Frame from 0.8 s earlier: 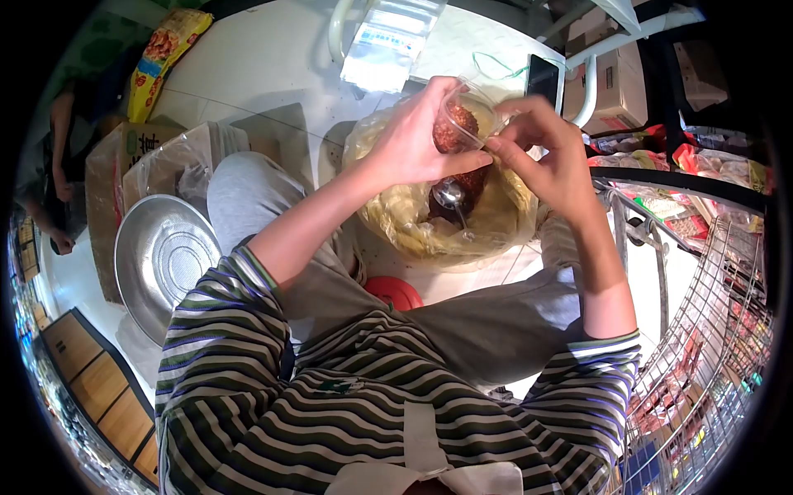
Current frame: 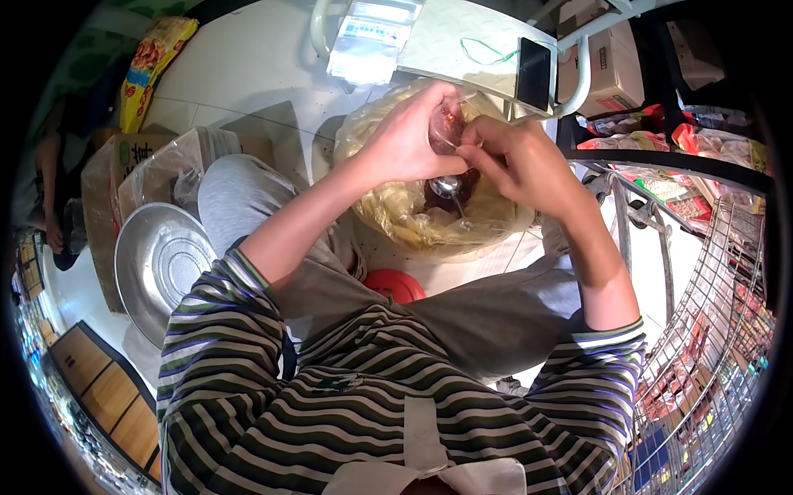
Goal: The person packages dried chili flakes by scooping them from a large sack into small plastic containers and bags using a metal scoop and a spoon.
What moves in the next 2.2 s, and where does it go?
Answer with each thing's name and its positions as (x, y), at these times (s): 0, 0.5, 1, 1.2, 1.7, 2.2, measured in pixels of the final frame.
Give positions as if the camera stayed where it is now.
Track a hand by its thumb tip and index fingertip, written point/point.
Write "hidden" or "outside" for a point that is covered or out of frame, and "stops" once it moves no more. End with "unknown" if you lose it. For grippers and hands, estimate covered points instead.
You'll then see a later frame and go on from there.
small clear plastic cup: (457, 125) (435, 105) (426, 113) (426, 116) (434, 115) (438, 116)
black smartphone: (534, 73) (534, 73) (534, 73) (534, 73) (534, 56) (529, 66)
left hand: (462, 163)/(459, 99) (454, 136)/(435, 82) (436, 141)/(419, 84) (435, 144)/(422, 85) (441, 142)/(430, 89) (445, 142)/(434, 89)
right hand: (470, 148)/(473, 143) (488, 129)/(499, 136) (458, 169)/(468, 173) (510, 96)/(519, 105) (521, 73)/(551, 67) (534, 88)/(548, 88)

